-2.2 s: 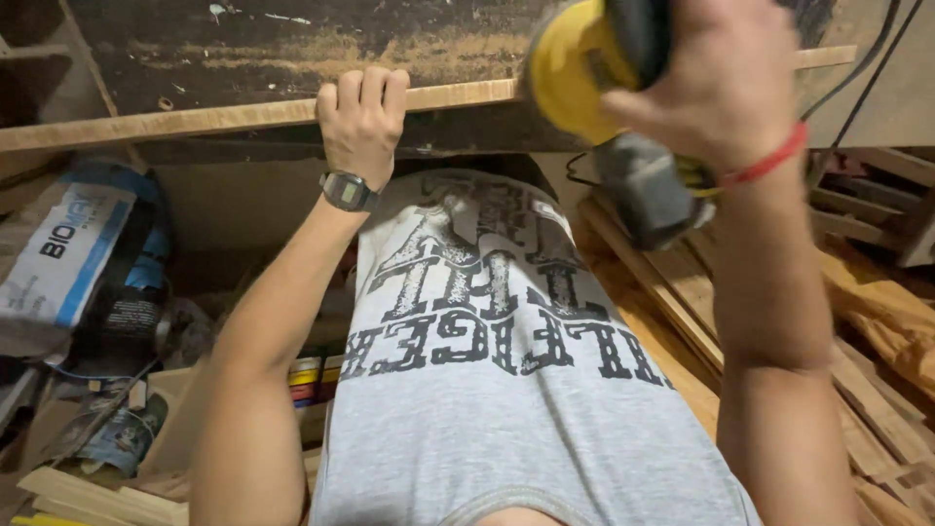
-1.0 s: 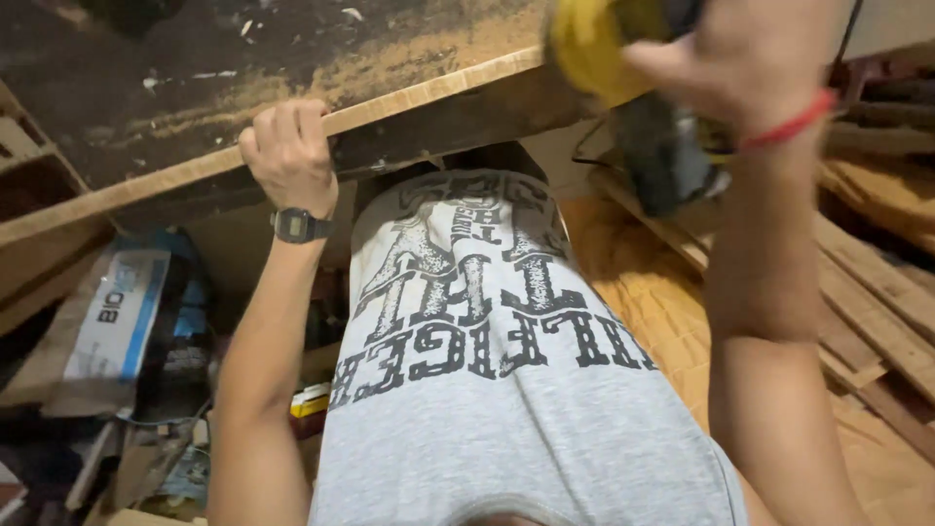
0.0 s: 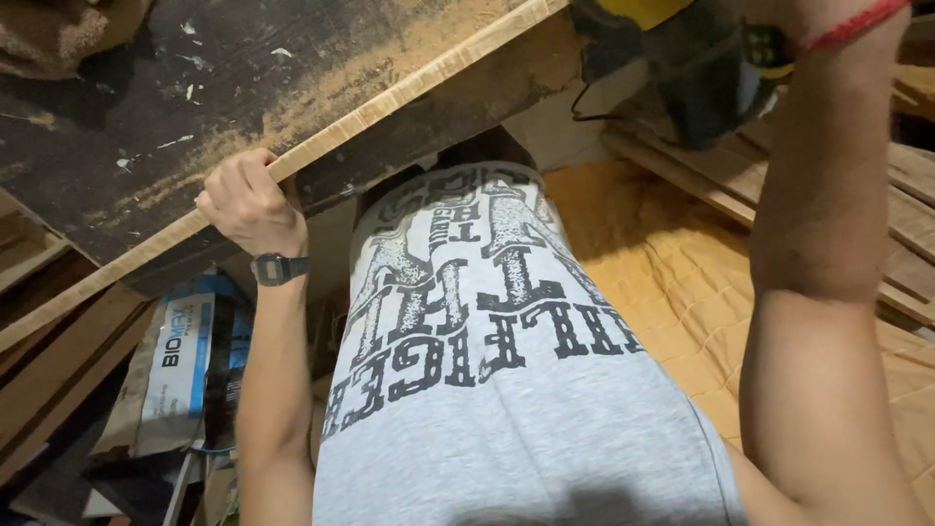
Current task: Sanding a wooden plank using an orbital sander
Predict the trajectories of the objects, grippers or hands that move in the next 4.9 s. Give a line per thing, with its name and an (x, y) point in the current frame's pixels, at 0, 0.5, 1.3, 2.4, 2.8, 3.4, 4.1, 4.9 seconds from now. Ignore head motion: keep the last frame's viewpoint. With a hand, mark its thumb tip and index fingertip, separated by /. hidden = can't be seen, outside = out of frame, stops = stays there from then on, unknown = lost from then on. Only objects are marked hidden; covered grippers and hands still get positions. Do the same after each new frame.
long light wooden plank: (329, 139) (333, 137) (378, 149) (369, 137) (368, 139) (369, 138) (374, 139) (382, 141)
yellow and black orbital sander: (430, 79) (489, 53) (647, 21) (641, 33) (636, 34) (630, 32) (628, 37) (633, 40)
left hand: (243, 151)/(264, 165) (240, 154)/(262, 160) (313, 184)/(317, 180) (313, 160)/(295, 169) (311, 160)/(296, 175) (307, 166)/(296, 165) (317, 162)/(303, 173) (318, 165)/(311, 178)

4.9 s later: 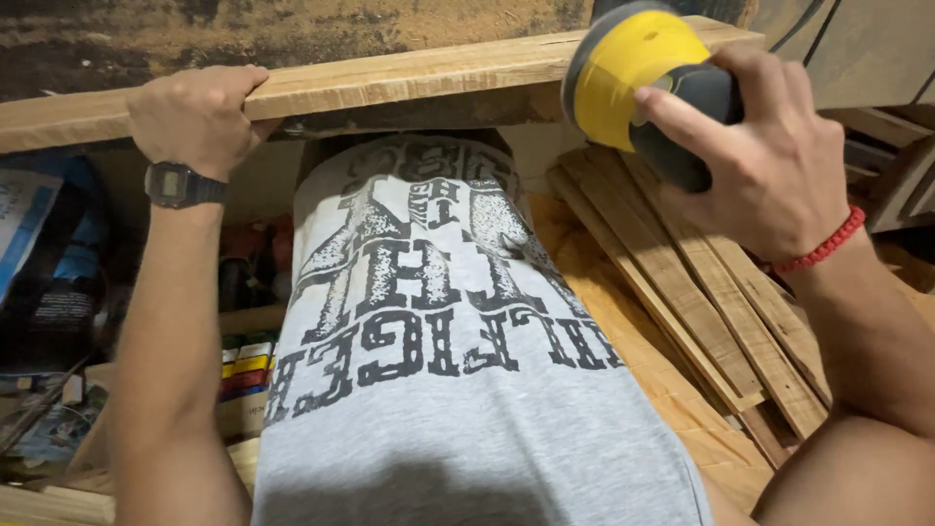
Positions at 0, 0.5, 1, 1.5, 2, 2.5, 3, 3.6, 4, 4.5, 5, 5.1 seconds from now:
yellow and black orbital sander: (652, 91) (642, 96) (649, 82) (654, 92) (673, 103) (670, 96) (667, 98) (639, 92) (675, 97) (672, 107) (663, 106) (663, 106)
left hand: (267, 80)/(255, 92) (269, 70)/(266, 84) (251, 79)/(265, 87) (248, 71)/(271, 83) (276, 72)/(264, 84) (268, 64)/(263, 73) (269, 63)/(266, 74) (264, 71)/(271, 74) (263, 66)/(272, 92) (268, 79)/(272, 86) (271, 75)/(270, 87) (279, 71)/(270, 88)
right hand: (661, 160)/(647, 95) (651, 157)/(640, 99) (661, 148)/(649, 87) (662, 157)/(651, 94) (677, 167)/(680, 100) (674, 165)/(674, 89) (668, 163)/(661, 94) (650, 164)/(638, 92) (671, 168)/(683, 86) (674, 170)/(670, 114) (670, 172)/(658, 109) (669, 170)/(657, 111)

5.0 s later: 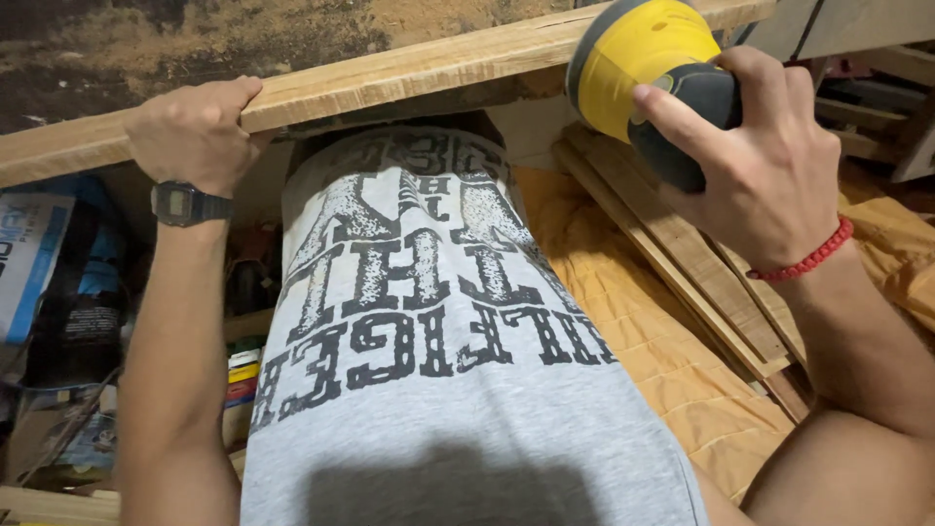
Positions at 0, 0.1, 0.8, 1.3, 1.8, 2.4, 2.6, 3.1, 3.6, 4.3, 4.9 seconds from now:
long light wooden plank: (351, 83) (350, 82) (351, 81) (353, 84) (354, 84) (363, 87) (372, 91) (367, 88) (369, 92) (372, 89) (361, 85)
yellow and black orbital sander: (653, 83) (652, 83) (651, 80) (651, 83) (650, 83) (636, 82) (650, 89) (651, 84) (590, 83) (547, 78) (661, 68)
left hand: (252, 79)/(252, 91) (259, 74)/(253, 93) (277, 77)/(252, 94) (277, 83)/(256, 95) (257, 80)/(259, 96) (266, 92)/(271, 95) (275, 84)/(280, 101) (252, 90)/(274, 95) (274, 83)/(277, 101) (310, 95)/(288, 100) (253, 85)/(280, 98)
right hand: (665, 153)/(647, 87) (664, 151)/(645, 89) (666, 157)/(646, 82) (661, 153)/(644, 85) (667, 153)/(643, 86) (650, 157)/(635, 86) (666, 158)/(649, 91) (669, 157)/(644, 91) (583, 149)/(574, 98) (521, 132)/(519, 75) (645, 129)/(696, 23)

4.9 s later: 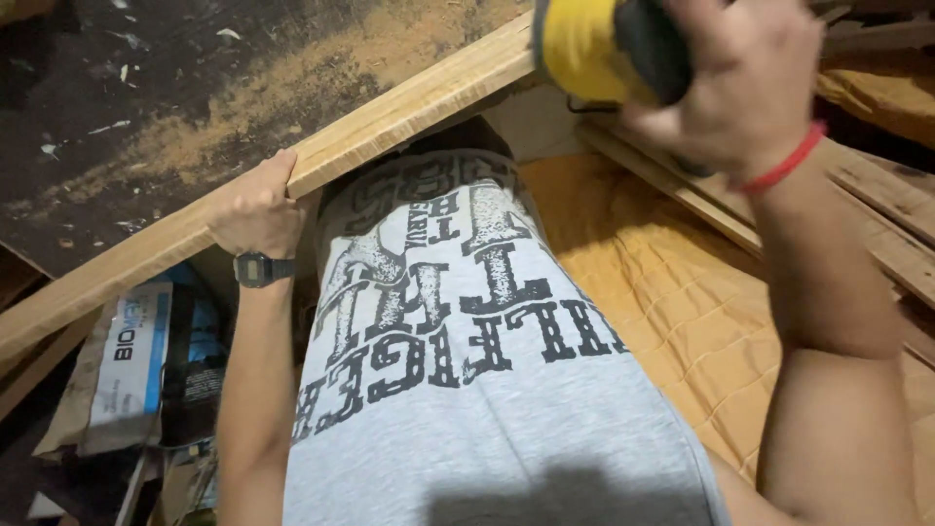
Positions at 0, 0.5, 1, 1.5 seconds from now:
long light wooden plank: (358, 134) (338, 145) (359, 136) (352, 131)
yellow and black orbital sander: (614, 44) (446, 77) (542, 44) (659, 5)
left hand: (269, 162)/(293, 166) (266, 175)/(296, 152) (294, 171)/(299, 155) (292, 158)/(299, 153)
right hand: (618, 104)/outside (420, 106)/(369, 67) unknown

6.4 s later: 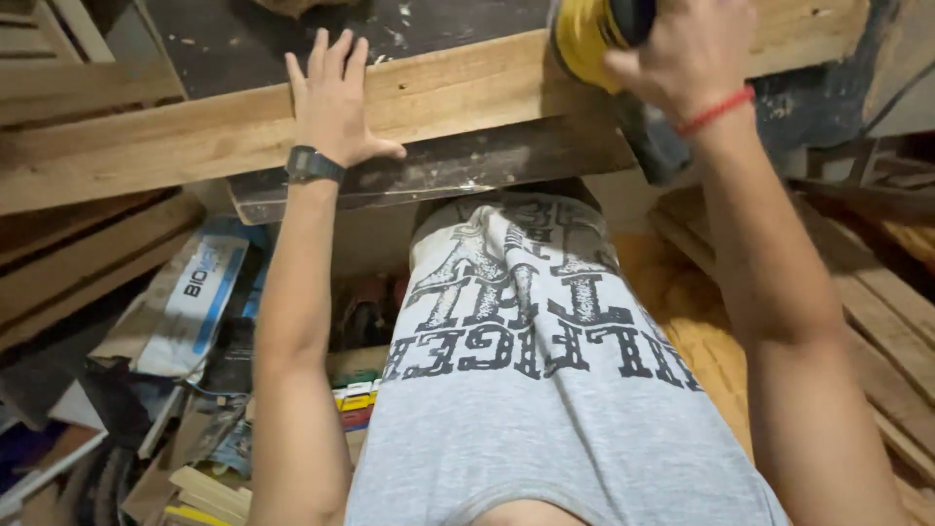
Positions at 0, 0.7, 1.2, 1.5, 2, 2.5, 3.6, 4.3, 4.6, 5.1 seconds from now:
long light wooden plank: (416, 98) (404, 101) (412, 105) (409, 113) (414, 119) (419, 118) (429, 104) (425, 107) (433, 103) (419, 108)
yellow and black orbital sander: hidden hidden (498, 102) (455, 53) (477, 96) (540, 65) (619, 70) (497, 83) (557, 107) (538, 99)
left hand: (408, 154)/(363, 40) (407, 150)/(361, 67) (409, 157)/(370, 75) (403, 159)/(377, 80) (374, 150)/(379, 95) (367, 146)/(382, 100) (402, 154)/(386, 74) (404, 148)/(391, 69) (408, 142)/(393, 62) (411, 149)/(390, 65)

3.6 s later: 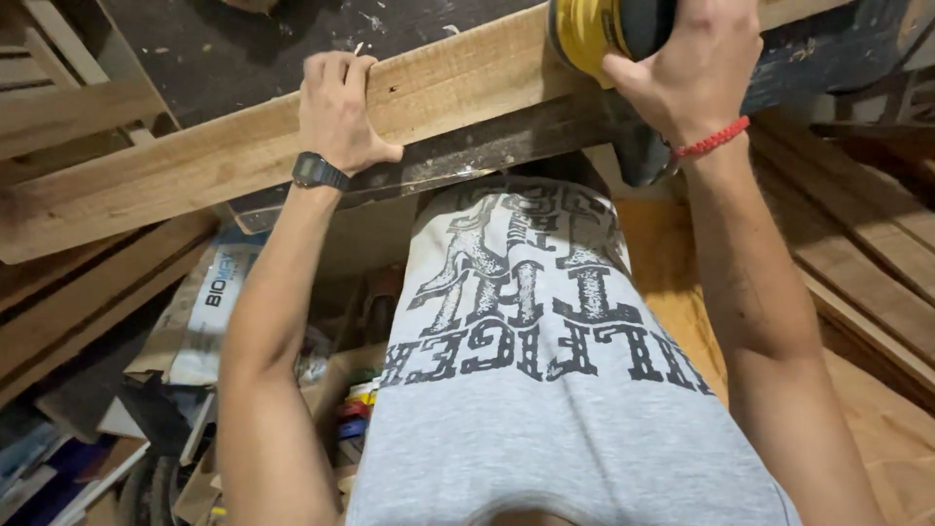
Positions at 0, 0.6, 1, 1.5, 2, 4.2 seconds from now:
long light wooden plank: (416, 92) (412, 96) (419, 91) (405, 98) (396, 98) (423, 94)
yellow and black orbital sander: (614, 32) (480, 63) (548, 81) (528, 75) (509, 70) (590, 59)
right hand: (623, 45)/outside (477, 108)/(443, 16) (539, 138)/(536, 40) unknown

